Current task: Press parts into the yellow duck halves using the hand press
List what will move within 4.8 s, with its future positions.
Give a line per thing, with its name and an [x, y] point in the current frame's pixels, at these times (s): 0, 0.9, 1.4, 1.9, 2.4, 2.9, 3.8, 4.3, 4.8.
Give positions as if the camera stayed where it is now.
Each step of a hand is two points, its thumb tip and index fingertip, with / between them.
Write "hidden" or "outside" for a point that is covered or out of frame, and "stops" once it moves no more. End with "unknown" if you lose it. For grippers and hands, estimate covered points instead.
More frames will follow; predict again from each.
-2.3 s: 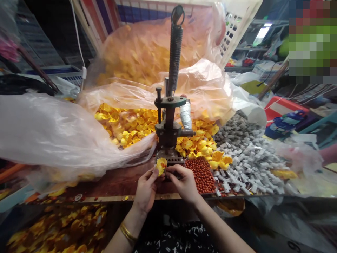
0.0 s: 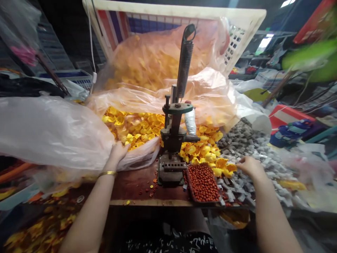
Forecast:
foil-wrapped press lever: [190, 120] [190, 120] [190, 120] [190, 120] [190, 120] [190, 120] [190, 120] [216, 117] [190, 120]
yellow duck shell: hidden [165, 175] [166, 177] [164, 177] [162, 169] [166, 167] [169, 157] [168, 158] hidden
small grey wind-up motor: hidden [178, 177] [172, 180] [164, 184] hidden hidden hidden hidden hidden
left hand: [131, 144]/[128, 145] [160, 179]/[164, 180] [160, 177]/[163, 181] [161, 175]/[160, 172] [163, 174]/[159, 172] [162, 168]/[164, 167] [170, 160]/[170, 158] [171, 161]/[171, 161] [115, 155]/[115, 158]
right hand: [236, 164]/[238, 165] [174, 179]/[177, 178] [175, 185]/[168, 186] [170, 190]/[159, 183] [202, 177]/[198, 180] [172, 175]/[169, 176] [195, 134]/[194, 138] [225, 97]/[202, 101] [239, 160]/[241, 159]

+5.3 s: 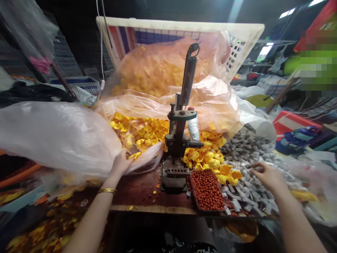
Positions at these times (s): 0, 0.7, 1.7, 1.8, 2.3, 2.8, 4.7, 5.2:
yellow duck shell: hidden [168, 187] [171, 184] [171, 184] [167, 181] [164, 179] hidden hidden
small grey wind-up motor: hidden [173, 201] [176, 198] [176, 198] [169, 188] hidden hidden hidden
left hand: [131, 156]/[131, 154] [167, 195]/[167, 186] [169, 192]/[165, 179] [169, 193]/[164, 179] [169, 192]/[173, 182] [162, 181]/[161, 174] [133, 168]/[128, 172] [137, 146]/[138, 140]
right hand: [250, 170]/[252, 169] [174, 197]/[178, 197] [177, 191]/[187, 198] [177, 191]/[187, 198] [189, 186]/[192, 191] [196, 186]/[194, 187] [231, 144]/[229, 148] [228, 154]/[232, 155]

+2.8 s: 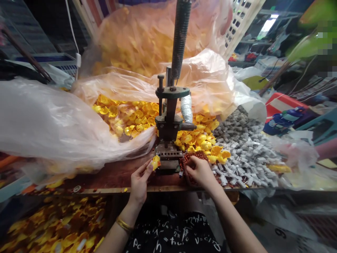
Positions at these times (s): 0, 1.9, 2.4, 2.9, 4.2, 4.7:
yellow duck shell: hidden hidden hidden [122, 135] [159, 158] [161, 158]
small grey wind-up motor: hidden hidden [222, 137] [194, 150] hidden hidden
left hand: [153, 165]/[152, 159] [121, 154]/[117, 159] [127, 132]/[127, 126] [128, 142]/[123, 139] [160, 162]/[159, 158] [159, 159]/[159, 157]
right hand: [187, 167]/[185, 168] [222, 126]/[220, 131] [219, 136]/[222, 137] [193, 155]/[191, 149] [189, 161]/[187, 165] [169, 165]/[166, 166]

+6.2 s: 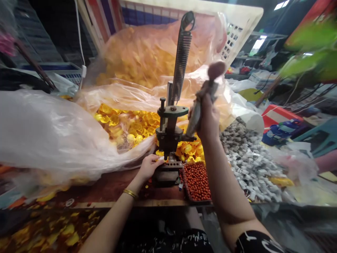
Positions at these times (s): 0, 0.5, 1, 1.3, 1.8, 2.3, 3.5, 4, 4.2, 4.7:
foil-wrapped press lever: [204, 98] [187, 120] stops
yellow duck shell: hidden hidden [130, 139] [155, 174] [157, 175] [160, 178] [156, 170] [157, 172] [157, 167] [165, 158]
small grey wind-up motor: hidden hidden [234, 156] [168, 175] [170, 180] [163, 193] hidden hidden hidden hidden
left hand: [167, 160]/[167, 161] [120, 152]/[120, 153] [134, 145]/[128, 133] [154, 184]/[153, 171] [155, 186]/[153, 174] [157, 189]/[155, 177] [157, 177]/[155, 170] [157, 178]/[158, 173] [160, 172]/[159, 167] [165, 164]/[167, 163]
right hand: [203, 100]/[193, 106] [234, 164]/[235, 159] [231, 155]/[233, 153] [167, 177]/[168, 171] [172, 182]/[169, 176] [166, 190]/[174, 185] [170, 178]/[167, 177] [163, 180]/[163, 178] [165, 171]/[165, 172] [194, 106]/[187, 112]

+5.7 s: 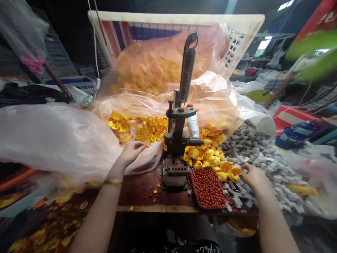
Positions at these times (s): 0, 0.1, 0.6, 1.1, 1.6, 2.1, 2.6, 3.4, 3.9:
yellow duck shell: hidden hidden [142, 162] [172, 191] [172, 198] [171, 195] [177, 183] [168, 178] [168, 176]
small grey wind-up motor: hidden hidden [254, 162] [181, 188] [178, 190] [178, 189] hidden hidden hidden
left hand: [148, 146]/[145, 147] [158, 137]/[155, 137] [148, 166]/[143, 170] [164, 206]/[167, 205] [164, 208]/[166, 210] [163, 206]/[165, 208] [169, 197]/[169, 175] [169, 182]/[167, 176] [167, 181]/[167, 175]

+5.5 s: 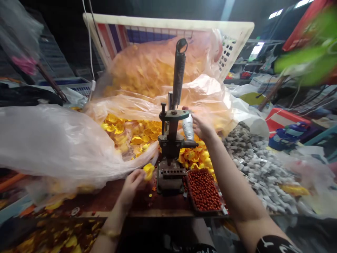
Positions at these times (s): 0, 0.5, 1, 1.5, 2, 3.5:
yellow duck shell: hidden [143, 148] [143, 169] [159, 182] [159, 185] [165, 185]
small grey wind-up motor: hidden hidden hidden [225, 154] [213, 154] [164, 191]
left hand: [144, 173]/[146, 174] [150, 149]/[145, 147] [146, 178]/[140, 179] [158, 189]/[153, 182] [151, 183]/[152, 176] [169, 196]/[166, 180]
right hand: [192, 110]/[188, 110] [228, 152]/[227, 150] [233, 154]/[237, 154] [226, 152]/[227, 152] [212, 155]/[211, 152] [175, 194]/[169, 177]

